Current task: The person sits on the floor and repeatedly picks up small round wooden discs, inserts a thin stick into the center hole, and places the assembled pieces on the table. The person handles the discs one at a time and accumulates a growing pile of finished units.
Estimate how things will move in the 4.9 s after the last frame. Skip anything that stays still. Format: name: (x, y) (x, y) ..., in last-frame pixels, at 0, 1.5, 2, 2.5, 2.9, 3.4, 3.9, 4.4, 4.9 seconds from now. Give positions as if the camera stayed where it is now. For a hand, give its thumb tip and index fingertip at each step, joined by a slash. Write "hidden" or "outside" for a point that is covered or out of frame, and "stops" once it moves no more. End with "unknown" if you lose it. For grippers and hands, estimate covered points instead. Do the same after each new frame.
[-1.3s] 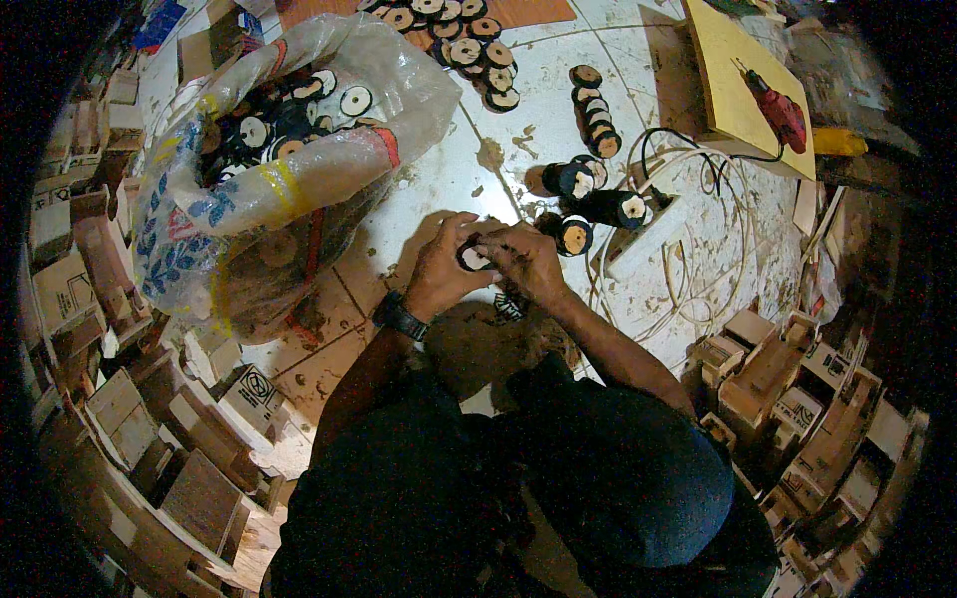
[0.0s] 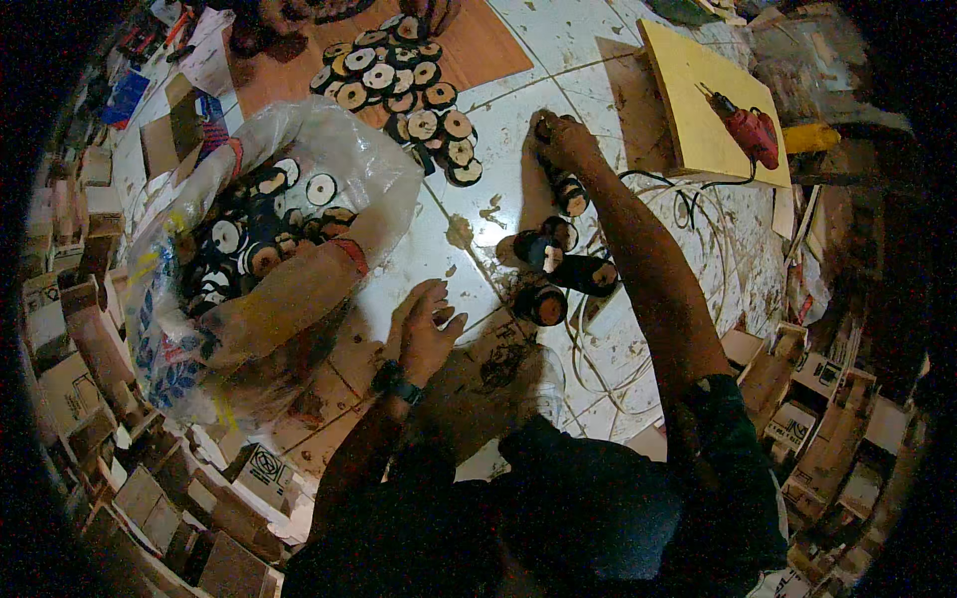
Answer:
black-rimmed tan wooden disc: hidden (425, 294) (394, 340) (409, 340) (423, 341) (427, 340) (441, 340) (439, 338) (443, 163)
black-rimmed wooden disc: hidden hidden (391, 353) (401, 354) (414, 355) (418, 354) (432, 358) (434, 355) (423, 322)
black-rimmed orange-brown wooden disc: hidden hidden hidden hidden hidden hidden (423, 368) (428, 366) (415, 334)
black-rimmed white wooden disc: hidden hidden hidden hidden hidden hidden (416, 377) (425, 375) (410, 345)
left hand: (462, 318)/(442, 282) (392, 288)/(422, 262) (371, 319)/(397, 320) (381, 336)/(417, 318) (395, 335)/(426, 318) (400, 330)/(427, 319) (412, 338)/(436, 320) (420, 331)/(442, 321) (403, 303)/(428, 297)
right hand: (541, 135)/(547, 122) (442, 338)/(447, 279) (490, 351)/(482, 325) (498, 357)/(490, 340) (501, 353)/(489, 332) (501, 353)/(497, 341) (475, 333)/(472, 322) (460, 350)/(455, 329) (439, 179)/(450, 161)

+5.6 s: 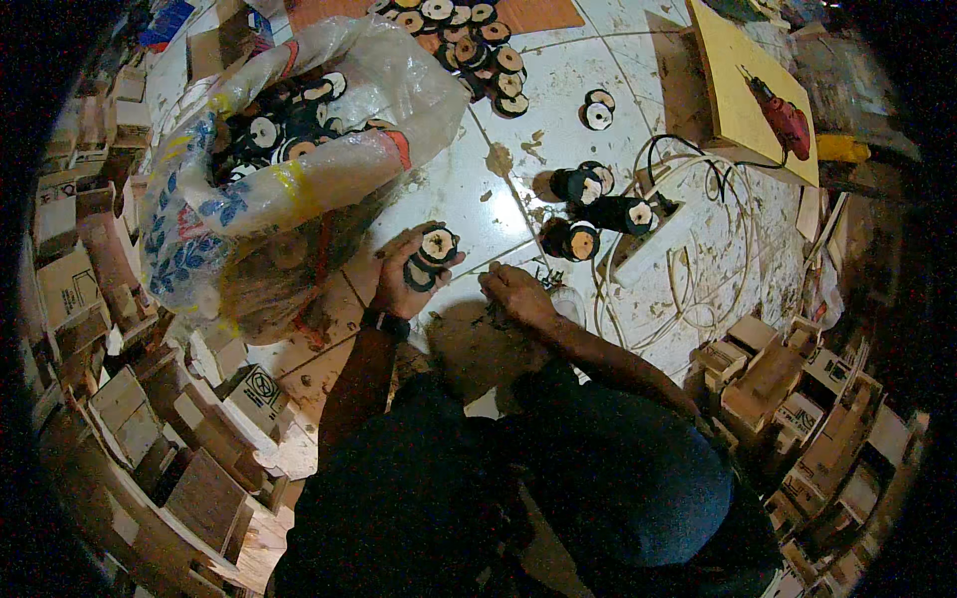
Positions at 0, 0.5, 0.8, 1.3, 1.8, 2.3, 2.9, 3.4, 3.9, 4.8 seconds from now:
black-rimmed wooden disc: (437, 245) (458, 251) (469, 257) (474, 258) hidden hidden hidden hidden hidden hidden
black-rimmed orange-brown wooden disc: (426, 262) hidden hidden hidden (434, 241) (443, 240) (460, 248) (465, 249) (543, 47) hidden
black-rimmed white wooden disc: (419, 275) hidden hidden hidden (424, 266) (428, 267) (439, 276) (445, 277) (441, 275) (432, 282)
black-rimmed yellowish wooden disc: hidden hidden hidden hidden hidden hidden hidden hidden (499, 22) (523, 23)
left hand: (415, 237)/(437, 227) (456, 263)/(459, 239) (480, 284)/(469, 237) (483, 276)/(472, 234) (417, 225)/(434, 221) (425, 228)/(446, 216) (436, 231)/(463, 227) (442, 235)/(465, 229) (440, 231)/(465, 227) (437, 249)/(457, 245)
right hand: (489, 288)/(486, 276) (488, 235)/(482, 228) (484, 252)/(478, 243) (480, 253)/(479, 241) (468, 161)/(478, 150) (506, 308)/(494, 289) (487, 234)/(485, 229) (471, 272)/(471, 241) (541, 57)/(555, 51) (528, 22)/(523, 24)

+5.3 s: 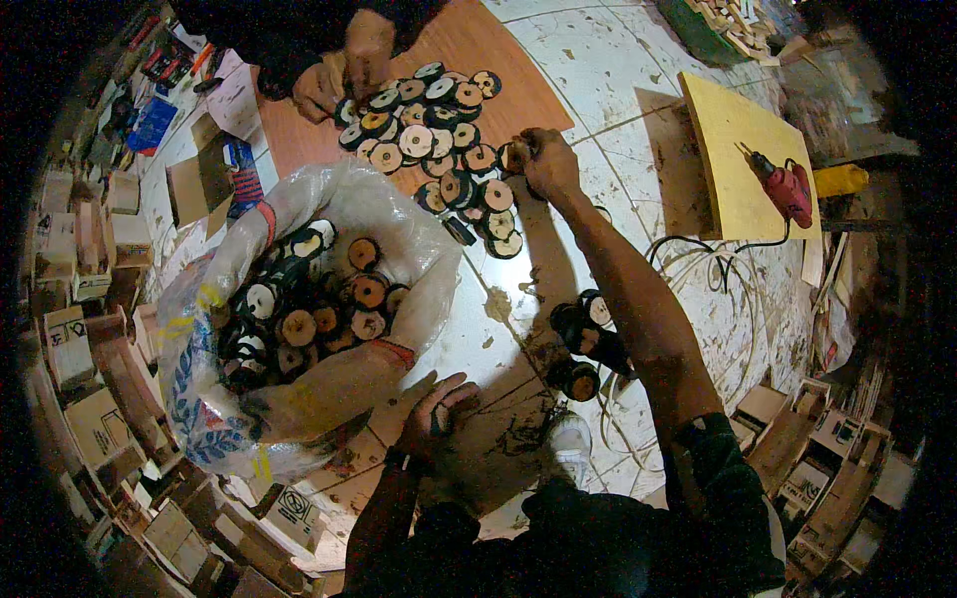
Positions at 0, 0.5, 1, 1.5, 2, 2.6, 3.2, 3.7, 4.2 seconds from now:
black-rimmed white wooden disc: (441, 420) (441, 419) (439, 417) (438, 416) (465, 411) (486, 429) (464, 427) (473, 423) (471, 404)
black-rimmed cream wooden disc: hidden hidden hidden hidden hidden (555, 389) (479, 399) (491, 397) (482, 371)
left hand: (444, 394)/(462, 379) (444, 385)/(465, 380) (444, 390)/(461, 380) (445, 394)/(458, 376) (458, 381)/(475, 376) (490, 401)/(510, 399) (474, 409)/(480, 402) (485, 411)/(483, 399) (480, 386)/(477, 356)
right hand: (510, 147)/(521, 141) (491, 145)/(493, 148) (532, 149)/(537, 143) (520, 173)/(523, 162) (532, 372)/(526, 351) (558, 405)/(563, 370) (531, 428)/(521, 412) (500, 407)/(504, 406) (482, 369)/(486, 347)

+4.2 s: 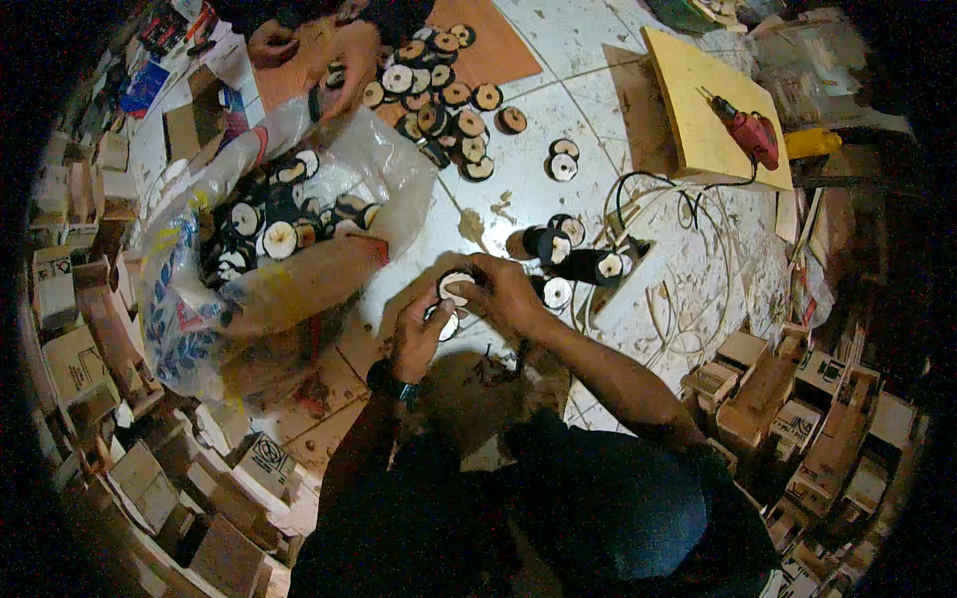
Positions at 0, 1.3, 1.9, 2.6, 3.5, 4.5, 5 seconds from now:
black-rimmed white wooden disc: (446, 321) (437, 323) (443, 325) (457, 330) (486, 98) hidden hidden
left hand: (455, 301)/(451, 274) (415, 317)/(439, 304) (423, 319)/(446, 308) (436, 324)/(456, 315) (458, 324)/(461, 310) (535, 322)/(532, 283) (528, 311)/(528, 270)
right hand: (457, 286)/(460, 266) (506, 369)/(492, 350) (501, 366)/(487, 348) (474, 328)/(466, 312) (477, 106)/(497, 82) (499, 357)/(495, 344) (557, 320)/(552, 312)

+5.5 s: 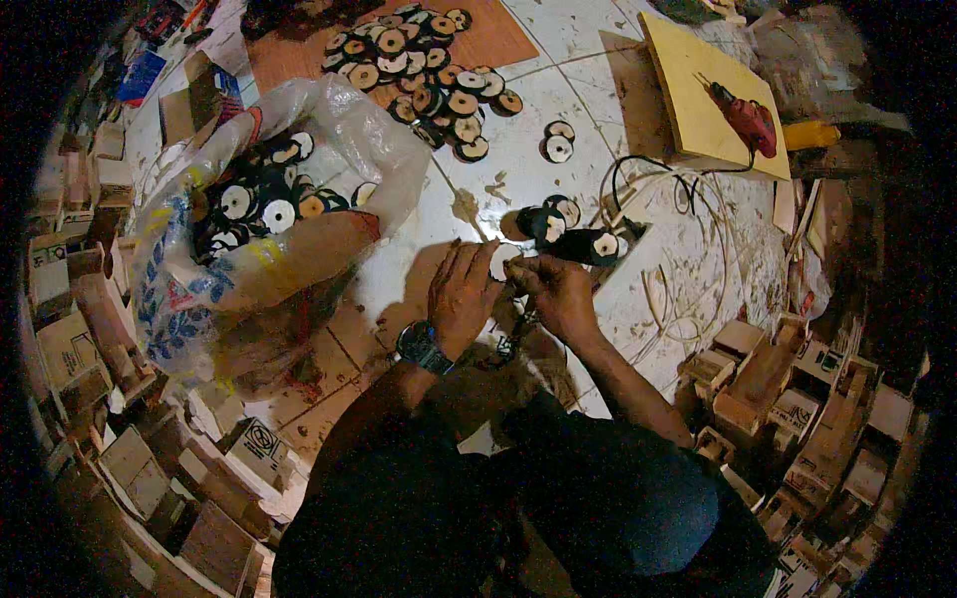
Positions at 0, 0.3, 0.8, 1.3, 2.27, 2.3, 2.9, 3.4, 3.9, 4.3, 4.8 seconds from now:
black-rimmed white wooden disc: (505, 263) (461, 234) (453, 157) hidden hidden hidden hidden hidden hidden hidden hidden
black-rimmed white and brown disc: hidden hidden hidden (545, 276) (483, 280) (483, 279) (500, 117) (503, 142) stops
black-rimmed pinkish wooden disc: (553, 227) (553, 227) (553, 227) (553, 227) (553, 227) (553, 227) (553, 227) (516, 255) (473, 287) (424, 297) (455, 287)
left hand: (497, 284)/(495, 241) (464, 258)/(446, 216) (446, 296)/(445, 278) (534, 301)/(537, 250) (462, 274)/(484, 269) (463, 274)/(484, 268) (438, 249)/(470, 265) (455, 276)/(470, 272) (453, 271)/(479, 269) (413, 291)/(421, 288) (441, 286)/(450, 276)
right hand: (516, 271)/(517, 266) (470, 234)/(482, 216) (454, 159)/(458, 153) (497, 341)/(487, 326) (489, 287)/(487, 283) (488, 285)/(487, 283) (502, 117)/(511, 105) (534, 220)/(538, 180) (477, 291)/(476, 256) (458, 334)/(454, 320) (477, 277)/(470, 265)

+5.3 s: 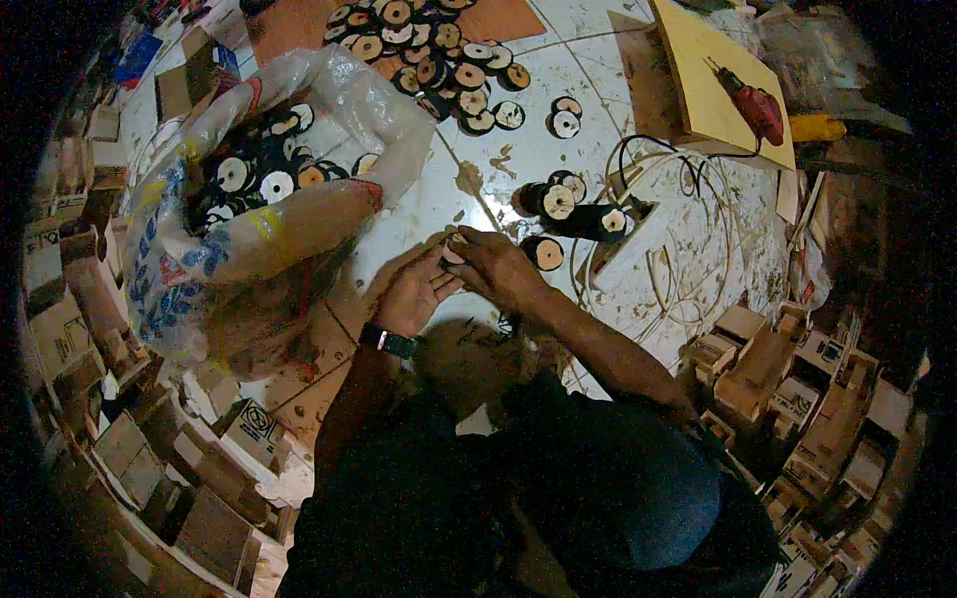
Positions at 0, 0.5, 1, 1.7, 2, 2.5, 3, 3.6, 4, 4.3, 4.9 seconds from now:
black-rimmed pinkish wooden disc: (455, 250) (515, 104) hidden hidden hidden hidden hidden hidden hidden hidden hidden
black-rimmed cream wooden disc: (558, 202) (558, 202) (498, 239) (439, 290) (448, 291) (467, 289) (483, 67) hidden hidden hidden hidden
black-rimmed white wooden disc: hidden hidden hidden (425, 298) (432, 301) (448, 297) (444, 278) (430, 278) (436, 283) (448, 280) (453, 274)
left hand: (434, 246)/(451, 241) (437, 252)/(453, 248) (457, 243)/(476, 241) (418, 271)/(447, 274) (426, 274)/(449, 273) (445, 275)/(457, 267) (431, 245)/(457, 263) (412, 258)/(443, 259) (417, 263)/(448, 263) (426, 264)/(451, 262) (438, 260)/(455, 255)
right hand: (461, 267)/(455, 235) (510, 127)/(531, 101) (496, 248)/(497, 217) (507, 314)/(499, 302) (505, 304)/(494, 289) (469, 285)/(474, 264) (478, 90)/(481, 94) (507, 327)/(491, 310) (506, 319)/(494, 298) (495, 299)/(488, 287) (461, 288)/(458, 276)

